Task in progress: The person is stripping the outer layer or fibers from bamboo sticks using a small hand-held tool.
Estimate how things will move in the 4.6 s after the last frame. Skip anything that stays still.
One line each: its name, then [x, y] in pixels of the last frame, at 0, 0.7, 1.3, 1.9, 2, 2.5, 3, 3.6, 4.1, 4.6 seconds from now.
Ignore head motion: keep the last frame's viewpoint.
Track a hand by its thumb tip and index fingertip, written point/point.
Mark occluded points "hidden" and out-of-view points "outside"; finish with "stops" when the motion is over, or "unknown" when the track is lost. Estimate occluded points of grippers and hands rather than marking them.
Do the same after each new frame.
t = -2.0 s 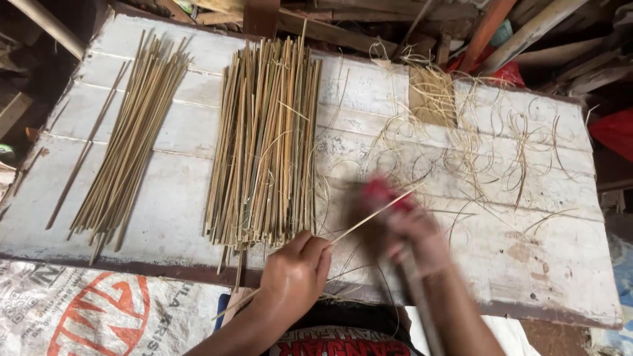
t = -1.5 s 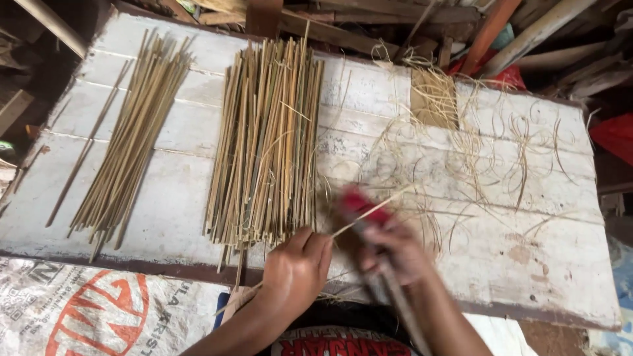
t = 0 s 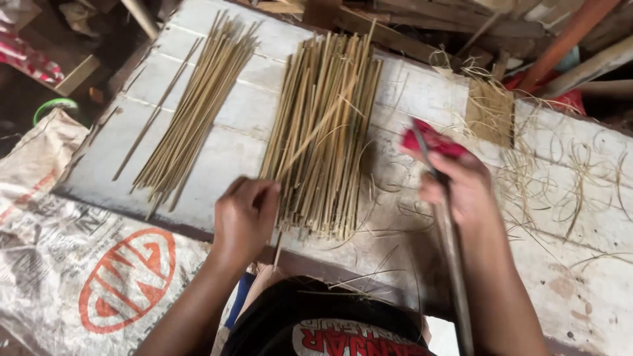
long-handled knife: [449, 235] [345, 179] [444, 207] [495, 272] [495, 272] [507, 269] [586, 261] [506, 169] [598, 199] [529, 276]
thin bamboo stick: [157, 109] [142, 134] hidden hidden hidden hidden hidden hidden hidden hidden
bunch of curly bamboo shavings: [500, 153] [500, 153] [500, 153] [500, 153] [500, 153] [500, 153] [507, 161] [485, 80] [505, 38] hidden
left hand: [277, 189]/[277, 190] [213, 112]/[165, 86] [256, 57]/[247, 41] [253, 44]/[255, 51] [251, 38]/[248, 43] [354, 112]/[381, 97] [449, 205]/[470, 178] [489, 118]/[482, 94] [496, 54]/[493, 49] [356, 123]/[357, 112]
right hand: [426, 151]/[423, 153] [296, 108]/[290, 102] [430, 142]/[420, 140] [502, 219]/[489, 198] [504, 223]/[490, 202] [505, 203]/[494, 183] [615, 174]/[613, 177] [505, 65]/[510, 67] [622, 99]/[617, 81] [521, 220]/[509, 227]

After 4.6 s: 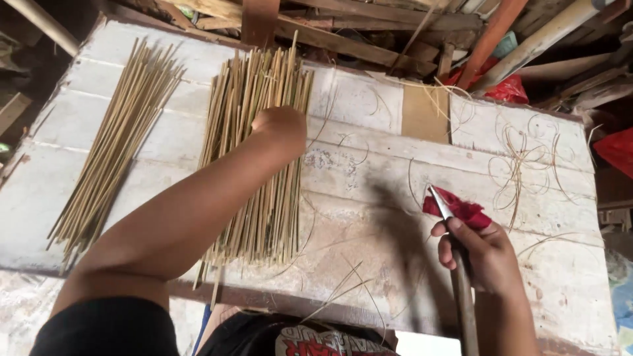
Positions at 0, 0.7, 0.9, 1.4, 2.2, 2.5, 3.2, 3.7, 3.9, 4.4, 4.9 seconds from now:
long-handled knife: [462, 277] [397, 324] [404, 318] [405, 305] [387, 319] [475, 286] [490, 272] [402, 300] [502, 242] [458, 274] [388, 304]
thin bamboo stick: hidden [244, 149] [223, 206] [275, 246] [348, 251] [328, 268] [336, 263] [337, 244] [325, 247] [320, 266] [326, 252]
left hand: [280, 140]/[282, 128] [257, 132]/[256, 121] [228, 186]/[239, 182] [284, 249]/[300, 243] [316, 267]/[321, 258] [299, 287]/[305, 278] [298, 292]/[306, 283] [306, 280]/[314, 276] [285, 297]/[296, 289] [286, 298]/[291, 304] [293, 293]/[298, 301]
right hand: [451, 220]/[441, 228] [381, 268]/[369, 241] [387, 264]/[375, 248] [401, 250]/[376, 212] [359, 257]/[345, 243] [464, 209]/[449, 184] [479, 183]/[470, 157] [362, 230]/[348, 209] [495, 171]/[490, 146] [428, 197]/[411, 174] [354, 252]/[338, 223]

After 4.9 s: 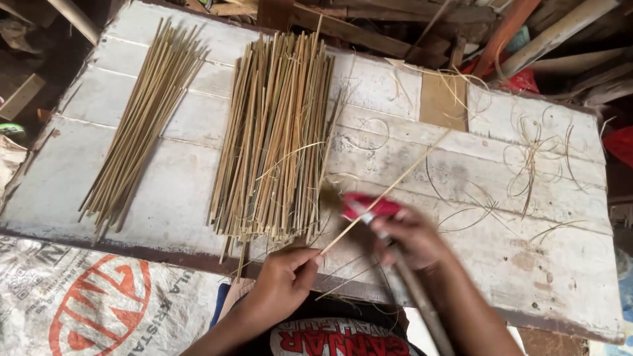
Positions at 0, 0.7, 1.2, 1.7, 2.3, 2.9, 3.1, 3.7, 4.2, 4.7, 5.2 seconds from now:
long-handled knife: [408, 277] [448, 265] [391, 288] [402, 275] [434, 267] [384, 285] [409, 273] [419, 273] [403, 277] [428, 272] [442, 276]
thin bamboo stick: [348, 228] [331, 258] [352, 232] [342, 217] [349, 219] [336, 233] [343, 229] [333, 238] [291, 273] [294, 274] [335, 199]
left hand: [317, 267]/[322, 274] [314, 277]/[326, 261] [322, 266]/[336, 255] [310, 257]/[318, 259] [310, 252]/[317, 256] [317, 248]/[324, 243] [308, 253]/[317, 242] [302, 256]/[303, 247] [316, 253]/[322, 248] [320, 262]/[323, 268] [336, 186]/[350, 208]
right hand: [377, 228]/[359, 202] [418, 197]/[398, 177] [363, 243]/[345, 229] [386, 219]/[372, 202] [423, 196]/[414, 171] [365, 225]/[363, 200] [383, 218]/[369, 199] [391, 213]/[376, 193] [376, 219]/[362, 206] [405, 219]/[389, 191] [442, 215]/[430, 195]

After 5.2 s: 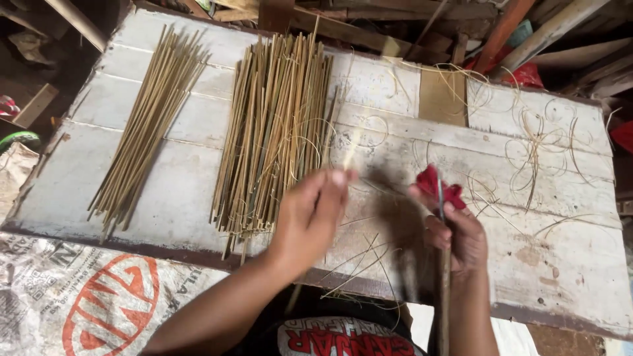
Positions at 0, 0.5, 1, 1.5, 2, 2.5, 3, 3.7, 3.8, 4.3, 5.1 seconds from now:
long-handled knife: [445, 267] [448, 275] [446, 261] [403, 271] [426, 265] [386, 284] [389, 282] [482, 232] [421, 272] [380, 281] [377, 290]
thin bamboo stick: [336, 188] [311, 153] [336, 209] [338, 230] [331, 238] [336, 241] [334, 245] [325, 252] [327, 254] [336, 248] [301, 268]
left hand: [337, 176]/[351, 197] [285, 153]/[293, 146] [254, 221]/[257, 196] [344, 230]/[342, 233] [332, 237]/[337, 233] [337, 244]/[339, 247] [339, 248]/[343, 251] [330, 258]/[342, 242] [333, 253]/[346, 241] [334, 256]/[349, 247] [325, 250]/[334, 254]
right hand: [445, 207]/[433, 187] [482, 201]/[430, 190] [449, 206]/[435, 195] [387, 221]/[387, 213] [408, 209]/[398, 175] [373, 229]/[363, 209] [367, 234]/[353, 219] [467, 185]/[464, 143] [411, 218]/[410, 182] [361, 232]/[346, 207] [355, 240]/[338, 221]

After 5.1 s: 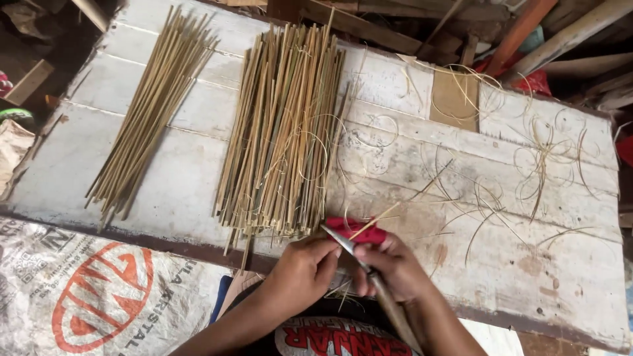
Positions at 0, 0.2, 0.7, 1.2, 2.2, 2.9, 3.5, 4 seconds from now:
long-handled knife: [384, 295] [431, 273] [383, 289] [421, 272] [444, 267] [385, 281] [397, 275] [377, 278]
thin bamboo stick: [307, 269] [297, 273] [298, 269] [283, 268] [299, 129] [362, 213] [370, 210] [356, 210]
left hand: [332, 252]/[341, 257] [331, 256]/[339, 250] [333, 251]/[342, 249] [330, 242]/[332, 244] [305, 129]/[315, 131] [325, 244]/[331, 253] [327, 238]/[334, 238] [326, 232]/[330, 232]
right hand: [363, 244]/[346, 222] [407, 220]/[396, 193] [362, 241]/[351, 233] [405, 213]/[392, 190] [467, 203]/[426, 188] [361, 230]/[347, 215] [373, 224]/[360, 208] [357, 225]/[343, 204]

